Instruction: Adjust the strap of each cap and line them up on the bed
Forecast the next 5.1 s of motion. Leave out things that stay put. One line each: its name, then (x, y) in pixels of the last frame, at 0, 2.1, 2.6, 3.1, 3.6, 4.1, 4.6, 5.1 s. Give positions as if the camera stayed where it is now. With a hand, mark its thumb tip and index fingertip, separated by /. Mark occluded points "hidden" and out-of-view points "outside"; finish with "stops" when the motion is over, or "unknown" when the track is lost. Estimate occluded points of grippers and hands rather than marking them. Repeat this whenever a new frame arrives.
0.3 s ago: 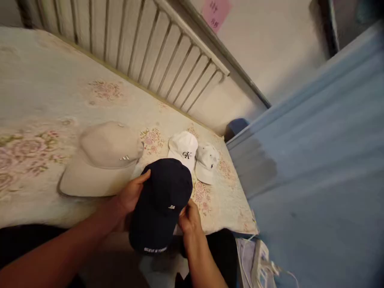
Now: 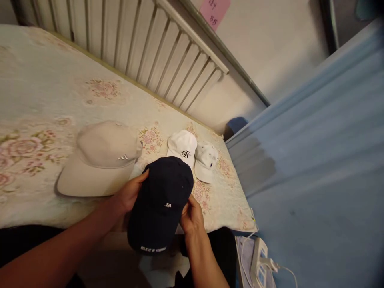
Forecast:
navy baseball cap: (161, 202) (160, 213) (160, 213) (161, 214) (162, 213) (165, 211) (165, 210) (165, 207)
right hand: (186, 192)/(184, 189) (185, 205)/(183, 192) (186, 204)/(182, 190) (187, 201)/(182, 191) (192, 203)/(187, 193) (193, 202)/(189, 193) (193, 201)/(190, 195) (189, 199)/(189, 198)

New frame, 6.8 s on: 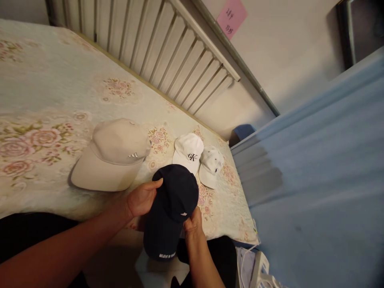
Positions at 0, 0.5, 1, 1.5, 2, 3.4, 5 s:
navy baseball cap: (172, 207) (171, 209) (172, 208) (169, 208) (168, 206) (168, 220) (167, 215)
left hand: (164, 181)/(177, 185) (166, 197)/(175, 188) (170, 201)/(176, 181) (167, 189)/(174, 187) (167, 186)/(174, 184) (166, 189)/(171, 189) (166, 187)/(171, 190)
right hand: (187, 197)/(182, 195) (190, 199)/(185, 194) (192, 200)/(187, 194) (189, 200)/(185, 196) (189, 202)/(188, 197) (188, 221)/(190, 209) unknown

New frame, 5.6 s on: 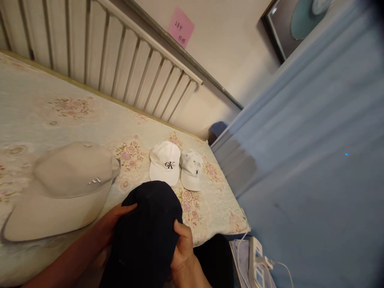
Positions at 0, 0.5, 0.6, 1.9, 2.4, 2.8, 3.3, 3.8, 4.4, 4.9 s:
navy baseball cap: (146, 234) (147, 229) (147, 229) (173, 207) (173, 203) (170, 206) (158, 216) (153, 224) (150, 228) (149, 234)
right hand: (174, 223)/(160, 217) (175, 207)/(165, 207) (176, 207)/(166, 206) (190, 208)/(177, 203) (188, 207)/(176, 204) (187, 207)/(174, 203) (187, 208)/(172, 203) (182, 209)/(167, 205) (177, 210)/(166, 206) (177, 211)/(164, 208)

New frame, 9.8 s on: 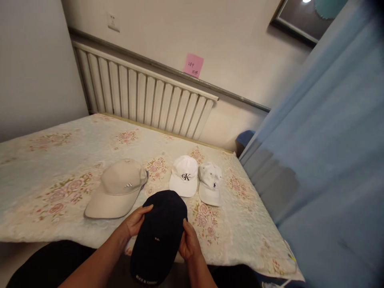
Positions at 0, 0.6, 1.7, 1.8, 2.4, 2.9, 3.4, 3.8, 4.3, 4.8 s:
navy baseball cap: (160, 234) (161, 234) (166, 237) (167, 236) (171, 247) (166, 221) (169, 219) (169, 224) stops
left hand: (155, 208)/(163, 209) (155, 208)/(162, 207) (159, 218)/(168, 215) (159, 218)/(168, 215) (165, 218)/(173, 220) (158, 206)/(170, 203) (164, 207)/(173, 197) (146, 196)/(157, 186) (153, 199)/(159, 189) (162, 212)/(173, 197)

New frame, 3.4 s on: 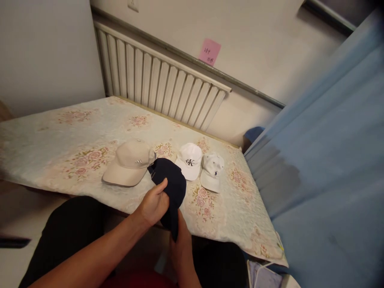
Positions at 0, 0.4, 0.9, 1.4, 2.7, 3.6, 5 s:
navy baseball cap: (171, 190) (171, 193) (171, 192) (172, 191) (160, 227) (161, 230) (170, 223)
left hand: (169, 178)/(176, 172) (154, 167)/(164, 160) (160, 169)/(165, 162) (167, 178)/(177, 169) (169, 208)/(167, 207) (170, 207)/(166, 209) (162, 218)/(157, 220)
right hand: (171, 233)/(177, 209) (175, 235)/(179, 213) (175, 236)/(179, 215) (177, 234)/(181, 215) (187, 218)/(182, 216) (189, 222)/(183, 218) (200, 217)/(196, 213)

